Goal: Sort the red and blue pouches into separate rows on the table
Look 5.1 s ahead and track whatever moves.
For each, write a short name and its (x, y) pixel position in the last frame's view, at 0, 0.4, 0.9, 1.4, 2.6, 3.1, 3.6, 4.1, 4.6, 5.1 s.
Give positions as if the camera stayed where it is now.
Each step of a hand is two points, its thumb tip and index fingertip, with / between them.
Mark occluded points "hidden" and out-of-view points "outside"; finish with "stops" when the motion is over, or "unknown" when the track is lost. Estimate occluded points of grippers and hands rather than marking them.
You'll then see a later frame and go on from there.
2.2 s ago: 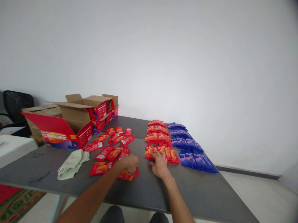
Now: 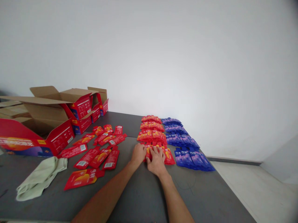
red pouch: (112, 159) (112, 159) (104, 164) (125, 151) (131, 154) (130, 156) (133, 151) (131, 150) (133, 151) (134, 149)
left hand: (145, 148)/(146, 151) (142, 151)/(144, 151) (119, 156)/(120, 152) (124, 149)/(127, 144) (133, 141)/(133, 142) (132, 140)/(131, 143) (135, 144)/(135, 146) (131, 143)/(128, 141) (127, 150)/(131, 146) (130, 149)/(133, 152)
right hand: (148, 158)/(150, 149) (148, 157)/(149, 150) (137, 158)/(136, 152) (136, 155)/(134, 151) (132, 155)/(135, 160) (130, 161)/(131, 163) (134, 154)/(133, 160) (134, 154)/(136, 145) (137, 151)/(135, 150) (138, 151)/(137, 146)

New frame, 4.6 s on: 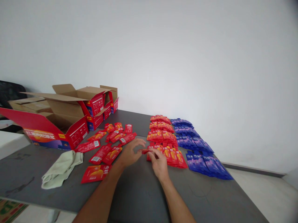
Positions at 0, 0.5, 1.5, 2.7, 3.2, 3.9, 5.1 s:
red pouch: (147, 151) (149, 149) (144, 166) (146, 167) (144, 163) (140, 151) (150, 166)
left hand: (140, 150)/(145, 147) (143, 149)/(146, 152) (142, 157)/(143, 158) (144, 157)/(143, 149) (145, 153)/(143, 155) (140, 142)/(139, 147) (150, 157)/(150, 155)
right hand: (150, 152)/(148, 150) (151, 152)/(150, 146) (147, 156)/(145, 156) (148, 158)/(152, 153) (148, 154)/(150, 159) (146, 158)/(141, 157) (155, 149)/(154, 151)

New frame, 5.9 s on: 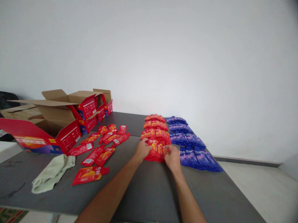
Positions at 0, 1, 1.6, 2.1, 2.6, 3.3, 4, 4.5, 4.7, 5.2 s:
red pouch: (158, 151) (168, 152) (160, 151) (160, 151) (160, 151) (160, 151) (160, 151) (160, 151) (160, 151) hidden
red pouch: (105, 156) (105, 156) (105, 156) (102, 154) (128, 152) (124, 153) (130, 142) (131, 144) (139, 143) (160, 149)
left hand: (151, 147)/(149, 140) (164, 151)/(165, 147) (127, 152)/(128, 148) (112, 149)/(114, 150) unknown
right hand: (169, 153)/(166, 147) (172, 159)/(169, 149) (140, 153)/(137, 146) (129, 154)/(126, 149) (134, 144)/(135, 145) (122, 157)/(125, 161) (130, 149)/(128, 152) (133, 155)/(134, 144) (142, 154)/(142, 145) (163, 157)/(162, 151)

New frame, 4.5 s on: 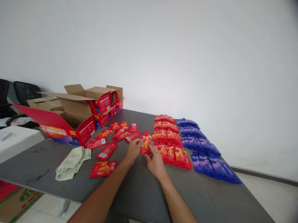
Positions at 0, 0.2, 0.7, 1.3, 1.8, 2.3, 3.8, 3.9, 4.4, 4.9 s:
red pouch: (146, 144) (153, 144) (174, 153) (174, 155) (173, 155) hidden hidden hidden hidden hidden
red pouch: (133, 137) (133, 137) (133, 137) (133, 137) (133, 137) (135, 136) (149, 143) (149, 142) (166, 149) (169, 153)
left hand: (143, 140)/(142, 145) (154, 145)/(154, 143) (173, 159)/(173, 151) (172, 162)/(172, 153) (147, 151)/(147, 144) (136, 142)/(136, 137) (148, 148)/(148, 144) (148, 148)/(148, 141) (164, 154)/(166, 148) (165, 156)/(167, 148)
right hand: (147, 155)/(148, 144) (156, 155)/(157, 146) (178, 161)/(176, 154) (177, 163)/(176, 155) (160, 157)/(157, 148) (147, 152)/(144, 145) (151, 144)/(151, 149) (151, 145)/(152, 148) (171, 156)/(171, 149) (173, 160)/(174, 152)

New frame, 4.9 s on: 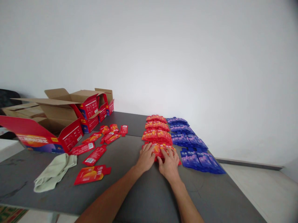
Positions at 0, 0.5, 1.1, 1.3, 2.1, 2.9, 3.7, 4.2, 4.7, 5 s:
red pouch: (95, 155) (95, 155) (95, 155) (92, 157) (128, 149) (134, 147) (167, 149) (168, 152) (162, 152) hidden
left hand: (153, 154)/(155, 147) (152, 156)/(156, 147) (120, 156)/(122, 146) (107, 156)/(109, 149) (123, 145)/(124, 144) (132, 153)/(130, 151) (166, 156)/(167, 150) (166, 159)/(168, 151) (141, 161)/(145, 150) (119, 166)/(124, 156)
right hand: (160, 157)/(162, 150) (158, 158)/(159, 149) (132, 155)/(132, 148) (123, 156)/(122, 148) (131, 150)/(132, 146) unknown

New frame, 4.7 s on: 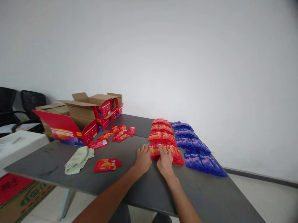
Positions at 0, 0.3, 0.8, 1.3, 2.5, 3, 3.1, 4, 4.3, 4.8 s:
red pouch: (107, 165) (107, 165) (106, 163) (128, 150) (135, 148) stops
red pouch: (122, 138) (122, 138) (122, 138) (122, 138) (122, 138) (122, 138) (122, 137) (126, 146) (131, 142) (132, 146)
left hand: (149, 157)/(152, 148) (131, 159)/(134, 152) (118, 159)/(121, 155) (129, 140)/(129, 138) (129, 140)/(132, 139) (131, 143)/(134, 141) (129, 142)/(130, 139) (128, 141)/(128, 141) (129, 137)/(129, 138) (131, 142)/(129, 137)
right hand: (162, 160)/(160, 147) (147, 158)/(144, 148) (137, 157)/(134, 149) (136, 146)/(138, 141) (138, 144)/(138, 140) (133, 148)/(133, 145) (133, 148)/(134, 144) (134, 147)/(134, 144) (133, 143)/(134, 141) (138, 151)/(137, 143)

